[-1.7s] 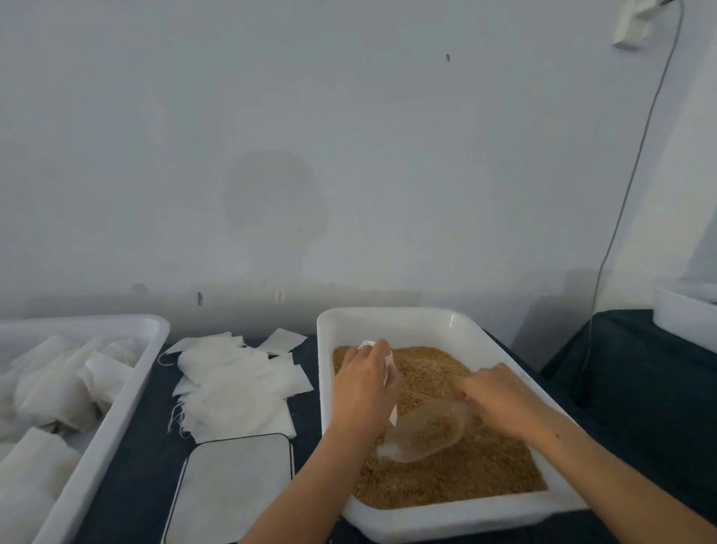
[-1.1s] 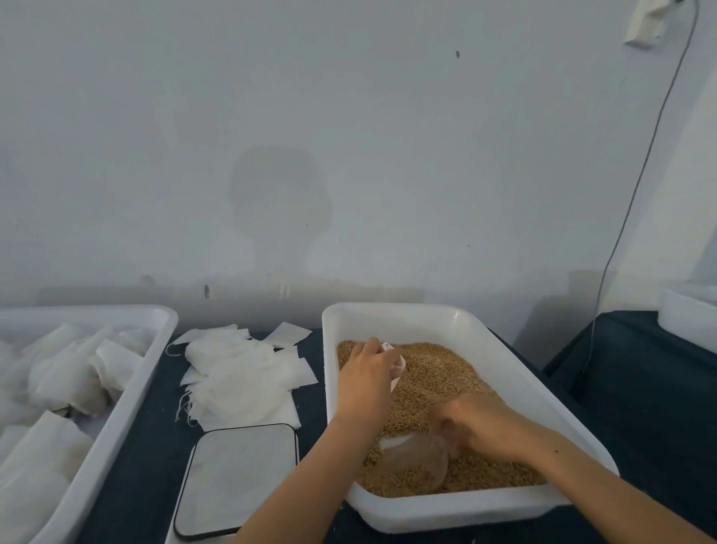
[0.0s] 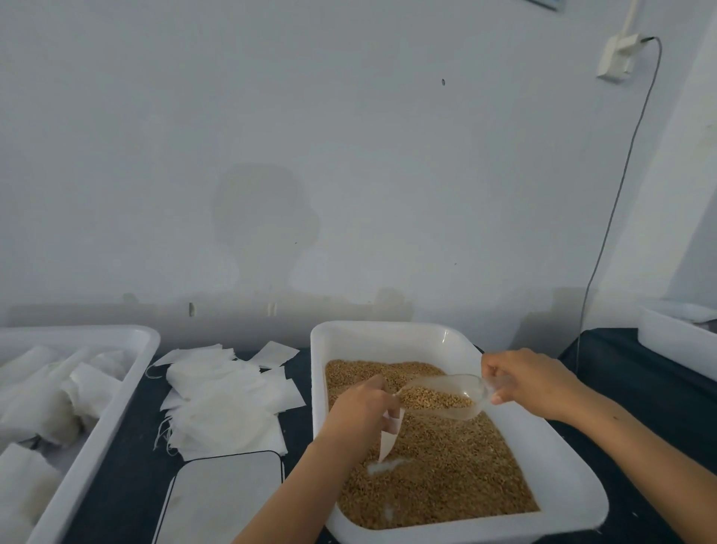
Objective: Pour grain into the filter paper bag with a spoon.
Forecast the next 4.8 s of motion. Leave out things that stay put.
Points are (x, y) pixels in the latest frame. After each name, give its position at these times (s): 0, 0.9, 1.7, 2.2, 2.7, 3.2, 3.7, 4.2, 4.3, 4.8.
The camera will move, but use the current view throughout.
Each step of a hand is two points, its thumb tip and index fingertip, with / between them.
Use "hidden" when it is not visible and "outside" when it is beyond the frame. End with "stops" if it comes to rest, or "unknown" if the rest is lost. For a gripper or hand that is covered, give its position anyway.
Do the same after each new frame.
clear plastic scoop: (450, 397) (453, 394) (460, 387) (457, 403) (451, 401) (454, 398) (424, 418) (413, 444) stops
white filter paper bag: (390, 434) (388, 446) (381, 406) (387, 443) (386, 444) (383, 427) (370, 394) (370, 386) (358, 384) (251, 412)
left hand: (396, 420)/(398, 410) (399, 422)/(402, 410) (363, 369)/(371, 381) (392, 421)/(400, 414) (396, 421)/(398, 412) (371, 399)/(389, 393) (346, 364)/(348, 372) (354, 354)/(354, 364) (347, 349)/(351, 346) (239, 413)/(218, 447)
right hand: (487, 388)/(493, 390) (495, 376)/(499, 380) (499, 398)/(507, 399) (499, 397)/(502, 402) (498, 377)/(485, 381) (489, 398)/(496, 401) (447, 430)/(442, 412) (377, 385)/(371, 383) (362, 378)/(358, 374) (263, 400)/(282, 429)

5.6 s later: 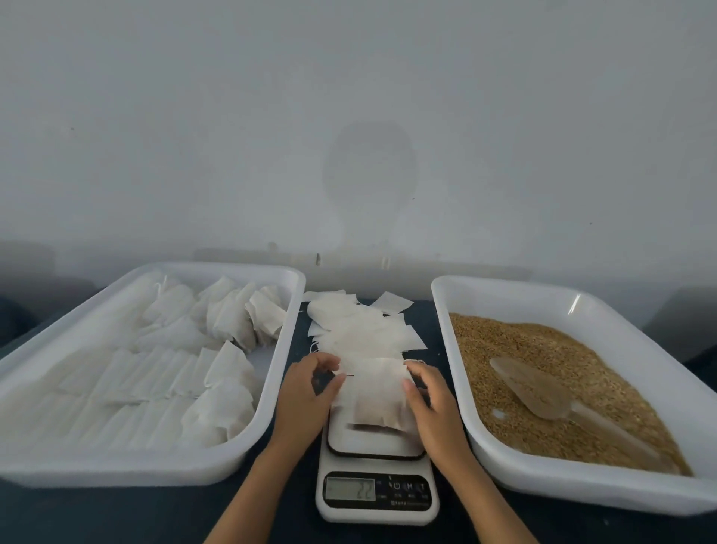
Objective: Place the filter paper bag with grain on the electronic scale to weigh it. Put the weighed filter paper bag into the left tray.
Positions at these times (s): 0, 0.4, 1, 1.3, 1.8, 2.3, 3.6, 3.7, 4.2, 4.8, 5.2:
clear plastic scoop: (544, 396) (544, 396) (544, 396) (544, 396) (544, 396) (544, 396) (576, 370) (582, 363) (600, 350) (582, 331) (580, 368)
white filter paper bag: (375, 394) (378, 397) (378, 397) (379, 393) (373, 397) (445, 358) (516, 392) (515, 393) (506, 391) stops
left hand: (343, 376)/(341, 363) (317, 374)/(317, 364) (316, 376)/(317, 366) (350, 356)/(359, 343) (377, 363)/(377, 359) (446, 317)/(440, 318) (537, 367)/(528, 364) (532, 365)/(528, 360) (523, 373)/(520, 365) (524, 370)/(522, 364) (505, 357)/(507, 362)
right hand: (402, 381)/(397, 366) (423, 381)/(417, 363) (417, 384)/(409, 365) (404, 372)/(405, 353) (382, 359)/(377, 362) (445, 308)/(452, 312) (612, 387)/(619, 371) (626, 379)/(642, 373) (664, 334)/(679, 335) (662, 298)/(618, 292) (626, 382)/(622, 359)

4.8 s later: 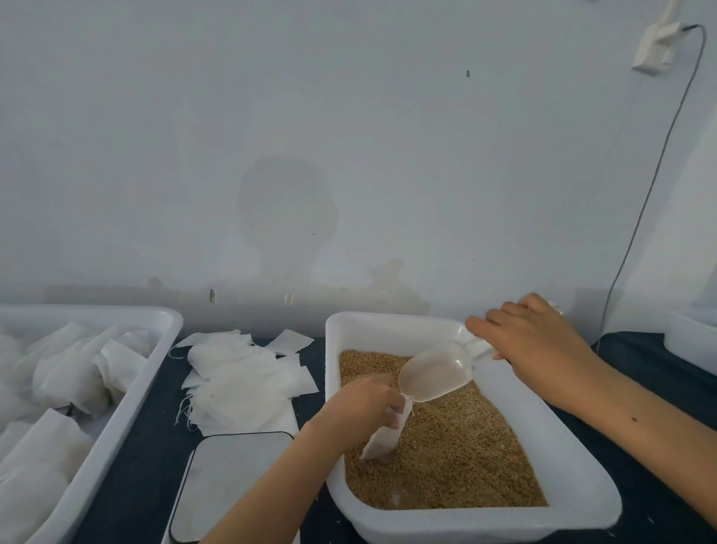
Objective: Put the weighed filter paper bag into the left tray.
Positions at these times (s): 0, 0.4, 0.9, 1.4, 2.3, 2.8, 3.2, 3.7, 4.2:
clear plastic scoop: (443, 370) (451, 403) (422, 432) stops
white filter paper bag: (387, 433) (383, 431) (371, 379) (244, 400) (249, 453) (249, 453) (249, 449) (163, 370) (47, 408)
left hand: (400, 411)/(400, 403) (384, 398)/(385, 404) (363, 359)/(358, 362) (239, 375)/(228, 351) (182, 422)/(182, 414) (169, 432)/(174, 421) (225, 421)/(220, 412) (172, 376)/(161, 387) (64, 408)/(47, 400)
right hand: (502, 335)/(469, 331) (486, 414)/(484, 390) (405, 401)/(411, 366) (255, 385)/(264, 414) (295, 426)/(301, 404) (300, 429)/(299, 412) (273, 429)/(278, 409) (183, 362)/(175, 342) (45, 390)/(75, 355)

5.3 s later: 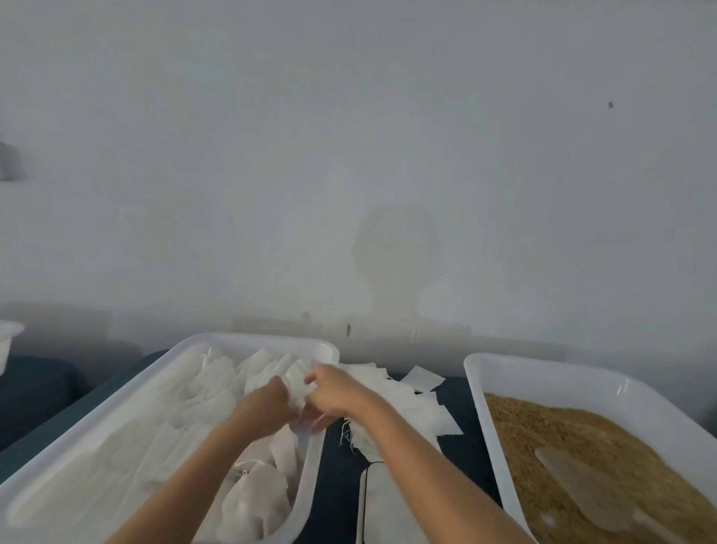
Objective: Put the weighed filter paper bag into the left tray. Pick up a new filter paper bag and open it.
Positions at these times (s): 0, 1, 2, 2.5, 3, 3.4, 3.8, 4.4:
white filter paper bag: hidden (395, 401) (627, 481) (612, 473) (602, 470) (594, 461) (578, 433) (597, 459)
left hand: (298, 411)/(286, 397) (341, 380)/(343, 375) (614, 426)/(592, 413) (603, 464)/(603, 465) (603, 440)/(610, 464) (579, 436)/(587, 447) (540, 416)/(552, 418) (601, 430)/(596, 457)
right hand: (313, 401)/(307, 391) (411, 389)/(403, 393) (603, 432)/(606, 446) (601, 431)/(588, 449) (598, 442)/(588, 448) (599, 433)/(588, 446) (600, 453)/(594, 456) (603, 434)/(591, 448)

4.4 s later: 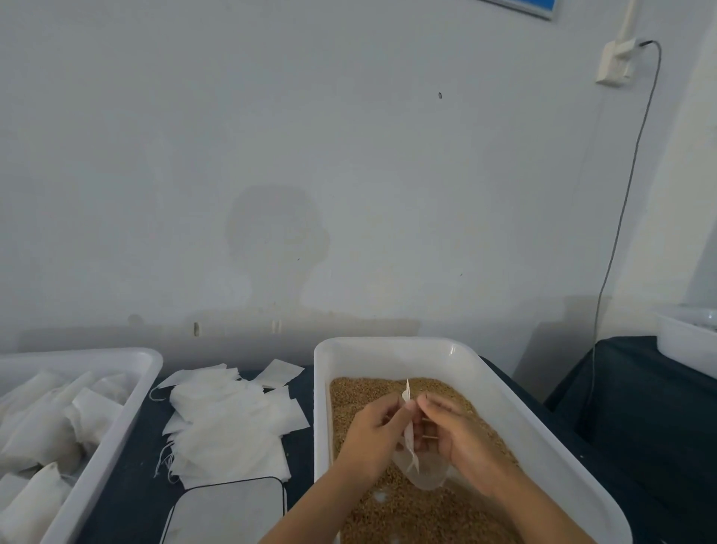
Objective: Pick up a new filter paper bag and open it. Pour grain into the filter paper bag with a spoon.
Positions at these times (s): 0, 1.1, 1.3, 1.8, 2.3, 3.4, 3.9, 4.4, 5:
clear plastic scoop: (427, 471) (427, 471) (427, 471) (427, 471) (435, 429) (429, 398) (455, 413) (446, 414) (439, 392)
white filter paper bag: (409, 428) (415, 443) (410, 445) (398, 416) (361, 387) (383, 431) (393, 442) (385, 446) (380, 449)
left hand: (413, 400)/(410, 427) (399, 424)/(394, 438) (396, 421)/(403, 422) (404, 421)/(398, 430) (371, 399)/(372, 384) (373, 419)/(383, 415) (385, 426)/(385, 426) (395, 431)/(392, 424) (386, 420)/(380, 421)
right hand: (413, 404)/(405, 419) (418, 418)/(425, 436) (419, 421)/(428, 436) (428, 405)/(432, 433) (472, 434)/(465, 431) (449, 404)/(460, 403) (485, 415)/(490, 408) (471, 407)/(473, 397) (466, 381)/(465, 366)

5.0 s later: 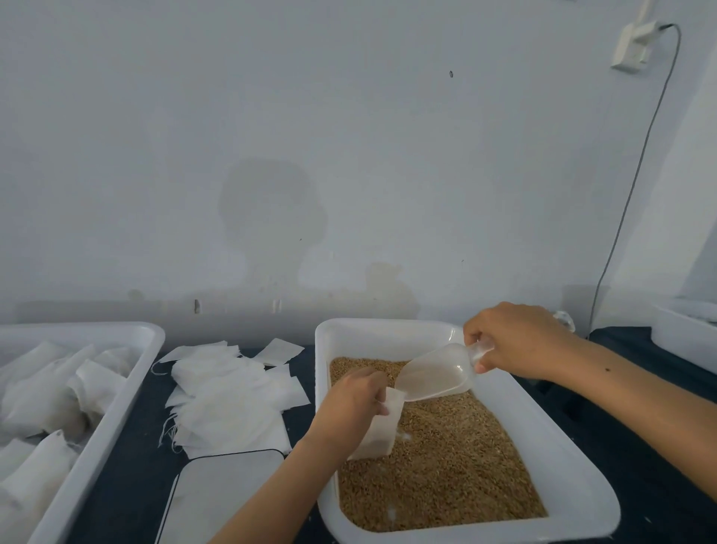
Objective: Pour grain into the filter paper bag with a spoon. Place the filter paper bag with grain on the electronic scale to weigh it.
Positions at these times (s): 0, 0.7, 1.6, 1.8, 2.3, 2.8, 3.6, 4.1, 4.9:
clear plastic scoop: (443, 372) (412, 462) (423, 377) (425, 377) (433, 442) (420, 450) stops
white filter paper bag: (381, 426) (370, 403) (373, 422) (374, 421) (371, 393) (331, 374) (235, 463) (244, 466) (244, 466)
left hand: (388, 399)/(381, 399) (365, 381)/(368, 372) (374, 397)/(374, 392) (375, 395)/(373, 390) (366, 367)/(358, 374) (319, 339)/(307, 343) (220, 450)/(196, 475) (163, 452)/(161, 446) (147, 468)/(153, 463)
right hand: (468, 363)/(468, 349) (431, 448)/(428, 440) (452, 377)/(450, 361) (454, 380)/(457, 366) (461, 443)/(459, 446) (339, 353)/(343, 374) (255, 434)/(262, 462) (277, 451)/(277, 425) (284, 454)/(278, 437)

